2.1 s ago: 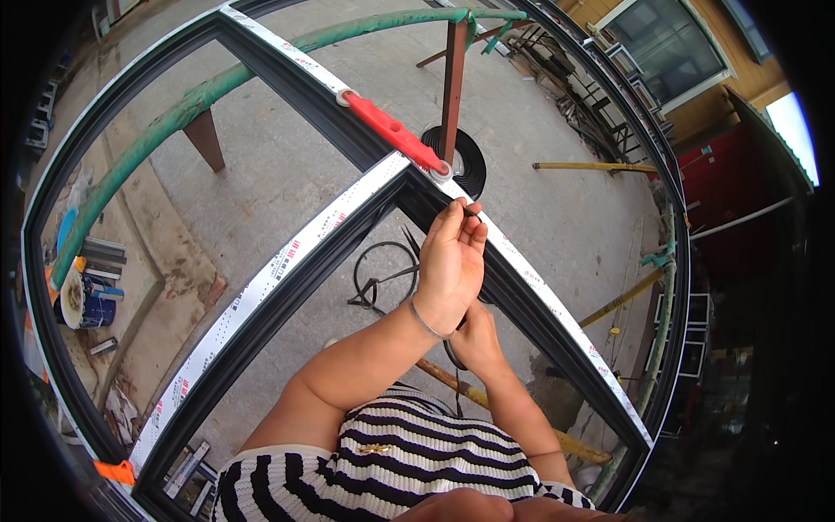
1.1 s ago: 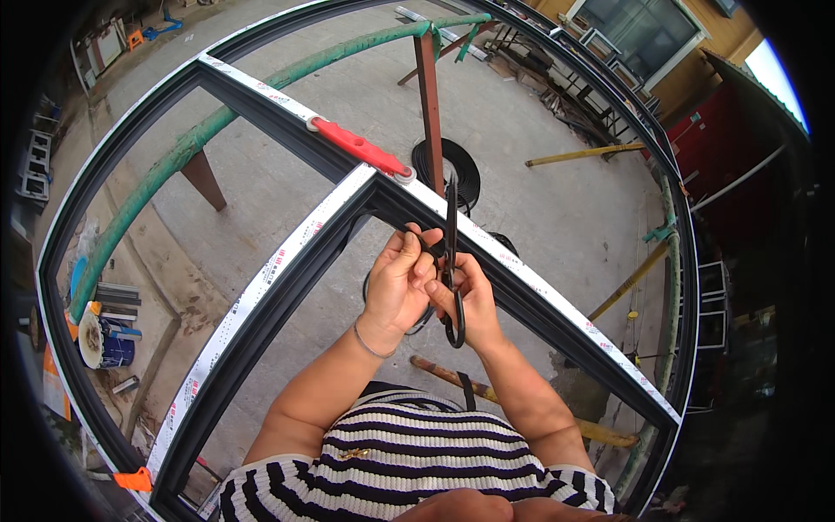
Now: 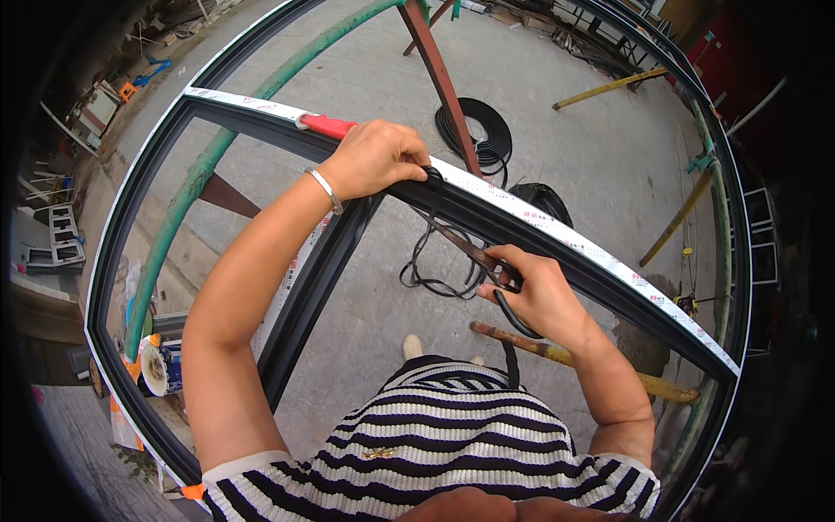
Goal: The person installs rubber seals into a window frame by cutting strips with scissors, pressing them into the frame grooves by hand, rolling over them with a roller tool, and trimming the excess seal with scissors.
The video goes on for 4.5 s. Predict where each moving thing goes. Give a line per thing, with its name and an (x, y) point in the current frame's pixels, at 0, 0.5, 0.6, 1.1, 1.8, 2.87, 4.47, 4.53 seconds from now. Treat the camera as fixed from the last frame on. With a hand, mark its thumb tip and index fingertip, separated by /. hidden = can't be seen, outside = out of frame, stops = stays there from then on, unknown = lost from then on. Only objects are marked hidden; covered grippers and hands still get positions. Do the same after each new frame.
black-handled scissors: (489, 266) (449, 250) (446, 246) (446, 247) (444, 244) (433, 235) (410, 290) (409, 293)
black rubber seal strip: (434, 185) (430, 159) (418, 159) (413, 178) (409, 184) (409, 184) (399, 230) (397, 231)
left hand: (418, 173)/(416, 162) (410, 147)/(413, 143) (409, 148)/(415, 141) (399, 152)/(411, 154) (394, 162)/(406, 158) (395, 158)/(407, 154) (376, 223)/(371, 232) (374, 224)/(368, 233)
right hand: (479, 291)/(490, 254) (434, 274)/(460, 247) (433, 274)/(460, 247) (433, 271)/(462, 245) (430, 269)/(461, 245) (419, 254)/(457, 244) (404, 299)/(396, 304) (402, 300)/(396, 304)

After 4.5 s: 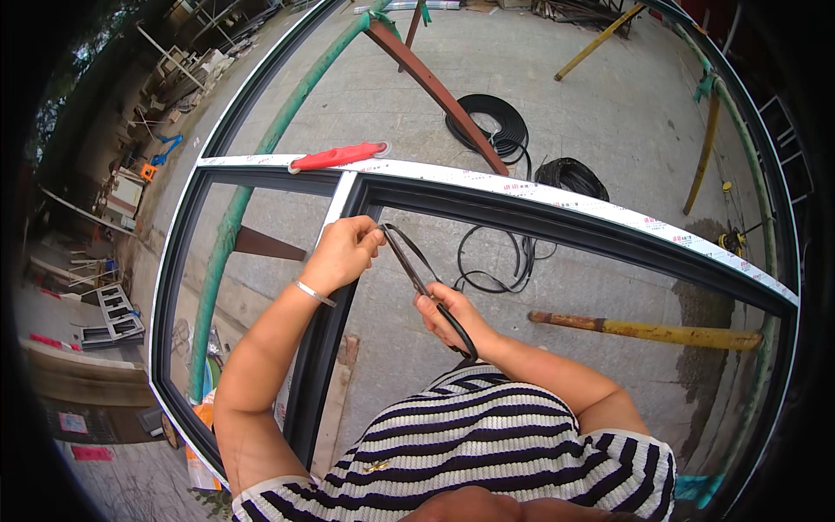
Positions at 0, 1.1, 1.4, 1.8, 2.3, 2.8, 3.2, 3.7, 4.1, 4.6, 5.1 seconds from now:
black-handled scissors: (425, 292) (434, 276) (481, 292) (502, 299) stops
black rubber seal strip: (404, 238) (477, 281) stops
left hand: (379, 237)/(378, 246) (376, 233)/(373, 222) (376, 238)/(373, 219) (367, 235)/(364, 222) (367, 235)/(365, 221) (371, 232)/(369, 216) (367, 249)/(362, 235) (370, 252)/(364, 227) (371, 263)/(363, 234) (372, 290)/(359, 256) (378, 255)/(367, 231)
right hand: (418, 300)/(417, 305) (430, 280)/(430, 300) (475, 305)/(474, 309) (497, 310)/(495, 311) stops

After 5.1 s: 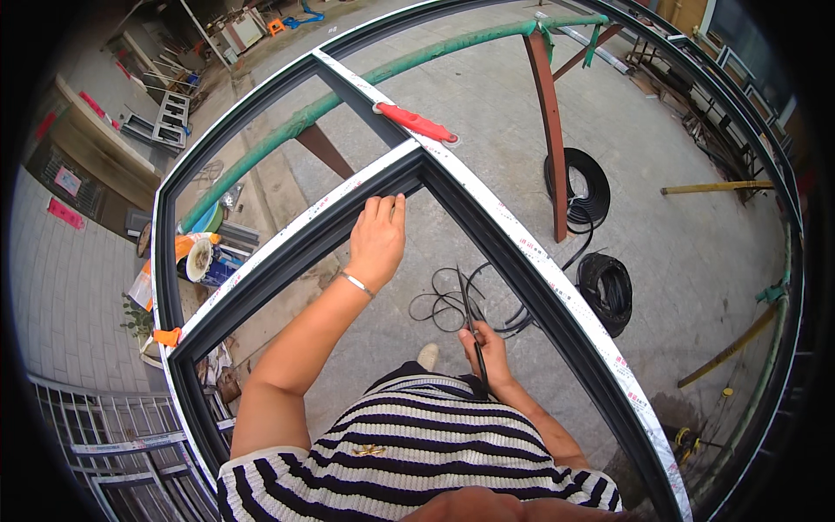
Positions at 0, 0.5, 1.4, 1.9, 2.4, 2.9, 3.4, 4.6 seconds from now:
black-handled scissors: (472, 330) (475, 332) (467, 340) (458, 331) (457, 327) (458, 321) (449, 314) (417, 297)
left hand: (396, 221)/(401, 196) (409, 213)/(414, 185) (358, 257)/(354, 230) (268, 328)/(258, 305) (218, 372)/(201, 356) (234, 359)/(240, 358) (219, 370)/(238, 337) (297, 336)/(294, 313)
right hand: (460, 334)/(461, 334) (466, 337)/(466, 338) (455, 345)/(458, 346) (450, 338)/(455, 344) (451, 334)/(457, 341) (453, 328)/(458, 335) (442, 322)/(447, 326) (417, 322)/(416, 294)

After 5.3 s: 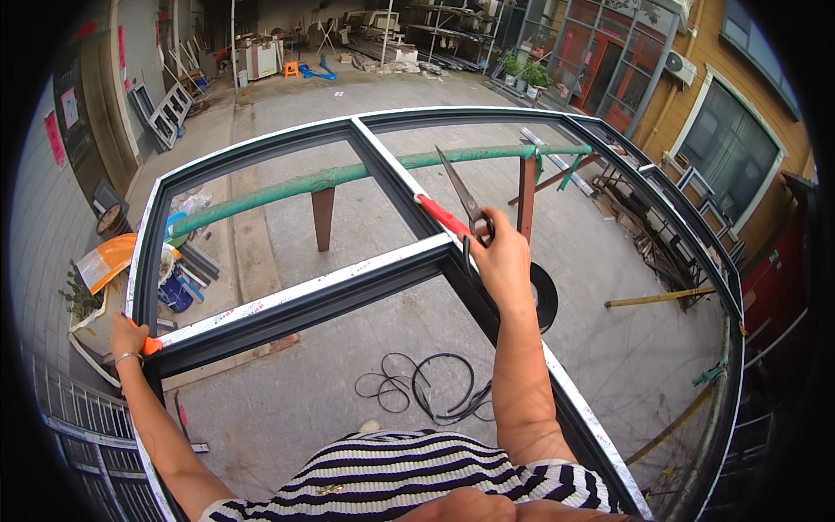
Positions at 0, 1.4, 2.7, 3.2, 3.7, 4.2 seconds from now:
black-handled scissors: (474, 214) (520, 449) (471, 482) (473, 464) (476, 468) (476, 471)
red roller tool: (445, 218) (507, 429) (465, 468) (469, 453) (470, 456) (467, 460)
orange utility knife: (147, 345) (443, 374) (476, 468) (472, 454) (473, 460) (472, 463)
left hand: (140, 324)/(120, 314) (448, 381)/(466, 358) (479, 483)/(475, 480) (477, 465)/(472, 465) (484, 469)/(478, 468) (480, 474)/(475, 470)
right hand: (464, 237)/(483, 217) (495, 457)/(517, 440) outside outside outside outside

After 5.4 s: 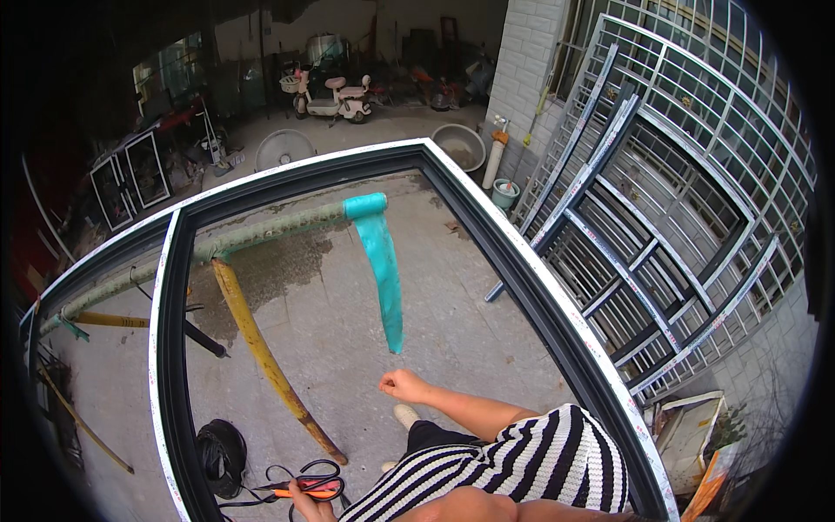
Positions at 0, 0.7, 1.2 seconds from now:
black-handled scissors: (300, 484) (318, 501) (350, 477)
red roller tool: (308, 487) (328, 503) (362, 480)
orange utility knife: (303, 495) (323, 512) (356, 486)
left hand: (292, 479)/(300, 479) (309, 498)/(316, 502) (341, 475)/(348, 478)
right hand: (384, 388)/(382, 385) (433, 388)/(432, 387) (399, 306)/(411, 297)

